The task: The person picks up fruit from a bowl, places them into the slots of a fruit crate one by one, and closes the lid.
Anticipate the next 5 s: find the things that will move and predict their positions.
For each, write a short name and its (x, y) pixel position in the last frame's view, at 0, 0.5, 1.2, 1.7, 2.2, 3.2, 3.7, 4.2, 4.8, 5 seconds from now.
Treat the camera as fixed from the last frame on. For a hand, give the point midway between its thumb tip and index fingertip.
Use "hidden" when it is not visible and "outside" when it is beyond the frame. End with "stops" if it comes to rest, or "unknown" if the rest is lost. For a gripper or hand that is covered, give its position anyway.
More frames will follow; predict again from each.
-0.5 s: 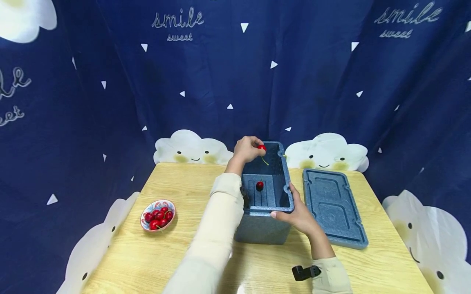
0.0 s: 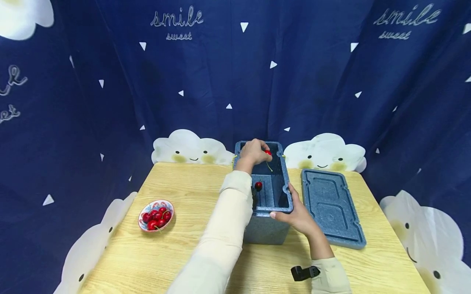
red cherry with green stem: (268, 154) (266, 194) stops
left hand: (272, 155) (266, 156) (233, 161) (205, 179) (180, 199) (166, 215) (169, 216) (161, 217) (156, 222) (156, 221)

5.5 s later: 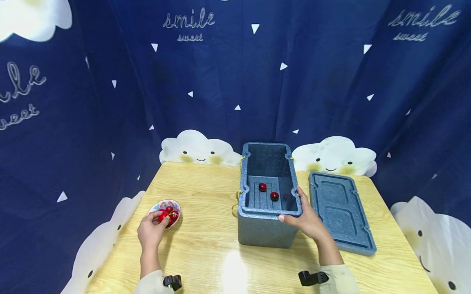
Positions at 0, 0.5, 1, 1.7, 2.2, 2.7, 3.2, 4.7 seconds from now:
red cherry with green stem: (163, 216) (172, 211) (182, 200) (198, 188) (215, 180) (228, 171) (239, 165) (264, 167)
left hand: (167, 215) (175, 210) (185, 199) (202, 187) (219, 180) (231, 171) (241, 165) (266, 167)

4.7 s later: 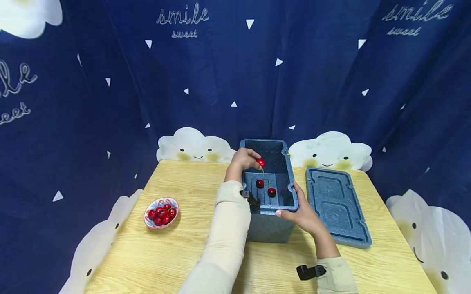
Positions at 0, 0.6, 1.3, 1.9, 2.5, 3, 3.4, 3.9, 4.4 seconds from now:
red cherry with green stem: (261, 163) (263, 193) hidden hidden hidden hidden hidden hidden hidden
left hand: (263, 163) (261, 162) (254, 168) (245, 180) (230, 190) (222, 199) (211, 203) (198, 207) (188, 209)

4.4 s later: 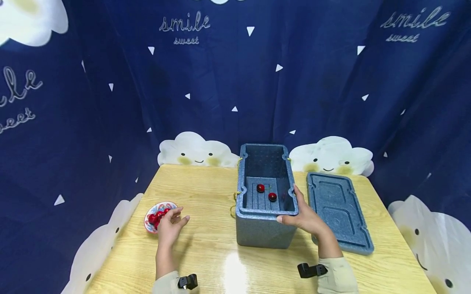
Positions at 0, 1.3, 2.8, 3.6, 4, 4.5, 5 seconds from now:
red cherry with green stem: (157, 225) hidden (162, 217) (173, 201) (183, 195) (191, 189) (199, 185)
left hand: (188, 213) (164, 217) (166, 218) (175, 201) (186, 195) (194, 190) (202, 186)

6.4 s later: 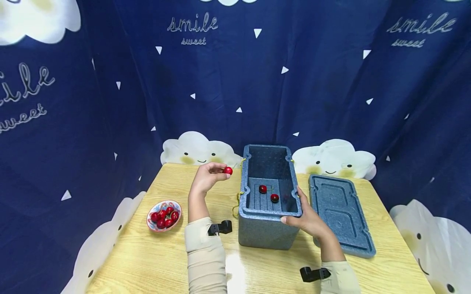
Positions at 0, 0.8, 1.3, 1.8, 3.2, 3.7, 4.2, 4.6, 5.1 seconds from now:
red cherry with green stem: (228, 171) (242, 164) (255, 164) (264, 166) hidden hidden hidden hidden hidden
left hand: (230, 172) (245, 163) (258, 164) (266, 166) (252, 174) (246, 183) (237, 190) (229, 195) (220, 201)

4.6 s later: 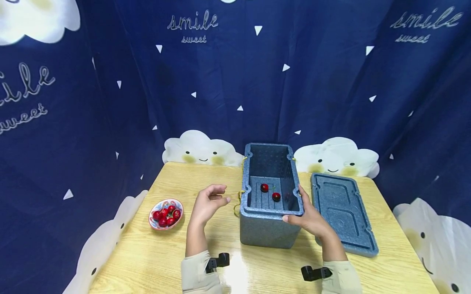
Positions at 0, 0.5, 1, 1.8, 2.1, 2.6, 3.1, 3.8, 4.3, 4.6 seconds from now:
left hand: (230, 194) (221, 200) (206, 206) (177, 215) (171, 217) (165, 217) (160, 216) stops

